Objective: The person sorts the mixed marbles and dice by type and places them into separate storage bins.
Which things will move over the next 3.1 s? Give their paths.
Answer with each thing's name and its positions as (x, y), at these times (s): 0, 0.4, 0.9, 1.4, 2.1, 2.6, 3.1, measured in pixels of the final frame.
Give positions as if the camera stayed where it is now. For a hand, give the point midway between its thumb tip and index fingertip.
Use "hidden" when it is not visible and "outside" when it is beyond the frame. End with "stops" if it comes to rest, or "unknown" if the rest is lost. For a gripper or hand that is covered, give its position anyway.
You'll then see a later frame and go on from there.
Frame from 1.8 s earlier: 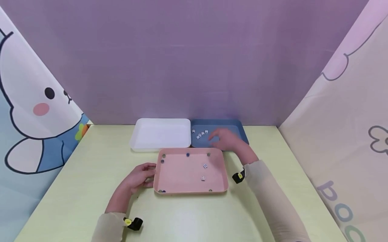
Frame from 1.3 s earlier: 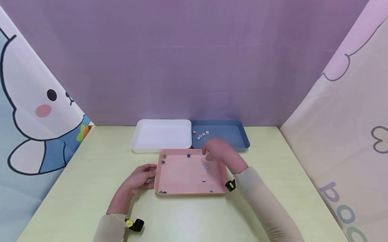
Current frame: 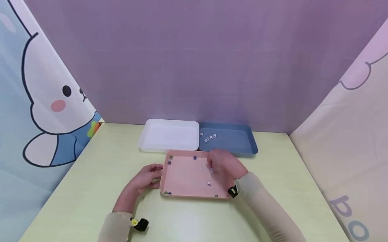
white die: (212, 170) (208, 168) (205, 157) (211, 147) (221, 136) (226, 133) (226, 132)
right hand: (212, 169) (208, 167) (205, 158) (210, 149) (221, 137) (225, 135) (225, 133)

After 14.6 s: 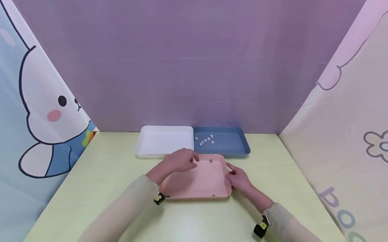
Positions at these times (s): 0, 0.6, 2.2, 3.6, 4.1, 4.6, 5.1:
green glass marble: (213, 195) (213, 195) hidden (193, 135) (195, 137) (190, 149) (190, 149)
left hand: (196, 164) (215, 189) unknown

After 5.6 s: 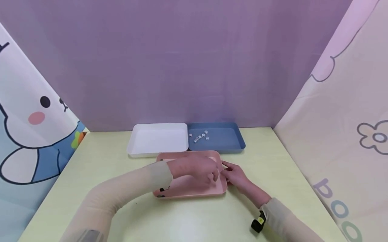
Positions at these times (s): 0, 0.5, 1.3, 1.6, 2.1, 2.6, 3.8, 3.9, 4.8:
green glass marble: (159, 196) hidden hidden hidden hidden hidden hidden hidden (185, 138)
left hand: (212, 182) (209, 193) (171, 188) (160, 190) (162, 192) (161, 188) (175, 173) (177, 169) (184, 141)

